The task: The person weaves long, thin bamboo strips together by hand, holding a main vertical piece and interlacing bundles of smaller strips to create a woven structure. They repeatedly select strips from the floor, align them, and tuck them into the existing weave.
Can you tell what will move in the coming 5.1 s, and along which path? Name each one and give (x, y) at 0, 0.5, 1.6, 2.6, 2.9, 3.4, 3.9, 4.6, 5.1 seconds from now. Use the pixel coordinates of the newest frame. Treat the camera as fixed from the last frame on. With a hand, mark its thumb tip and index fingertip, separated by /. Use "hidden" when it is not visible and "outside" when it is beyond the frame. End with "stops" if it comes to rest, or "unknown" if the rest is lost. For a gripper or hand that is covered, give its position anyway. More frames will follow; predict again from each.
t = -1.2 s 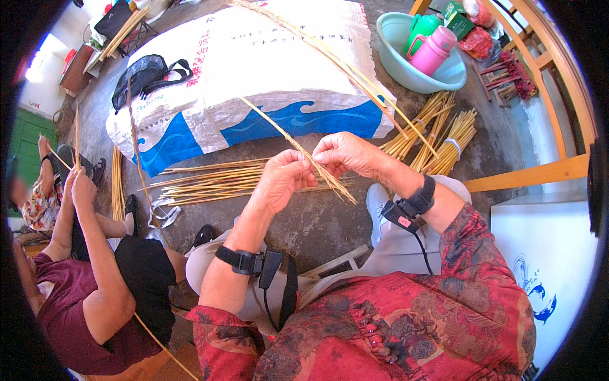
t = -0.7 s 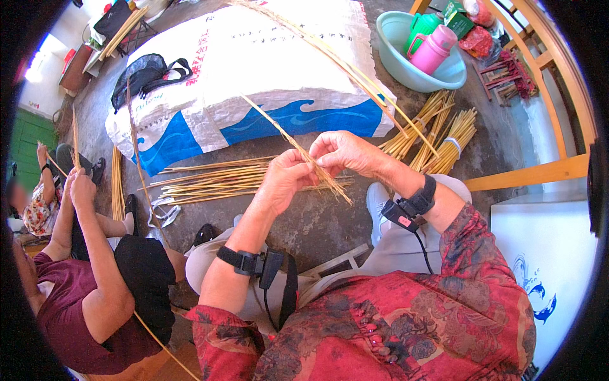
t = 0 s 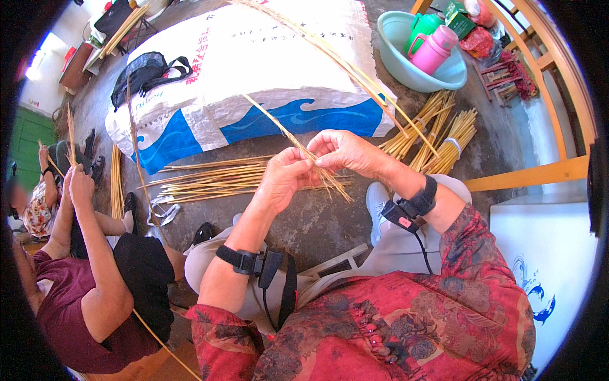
left hand: (311, 158)/(309, 157) (312, 160)/(314, 156) (323, 168)/(332, 166) (297, 143)/(300, 144) (296, 142)/(300, 143) (312, 156)/(316, 155) (305, 155)/(312, 151) (307, 156)/(312, 147) (312, 159)/(315, 148)
right hand: (317, 161)/(312, 154) (320, 159)/(311, 149) (314, 148)/(311, 154) (327, 156)/(320, 160) (329, 166)/(321, 165) (325, 160)/(318, 156) (323, 158)/(318, 156) (327, 159)/(320, 154) (326, 162)/(319, 156)

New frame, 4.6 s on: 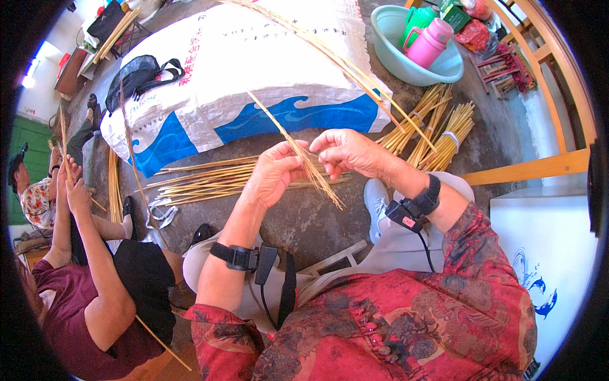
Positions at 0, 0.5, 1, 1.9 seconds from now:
thin straw stalk with frayed tassel end: (296, 148) (300, 146) (289, 153) (334, 114)
left hand: (301, 155)/(306, 145) (306, 157)/(309, 146) (282, 141)/(292, 136) (273, 135)/(265, 135)
right hand: (321, 157)/(314, 152) (320, 160)/(313, 154) (320, 178)/(310, 171) (391, 109)/(387, 99)

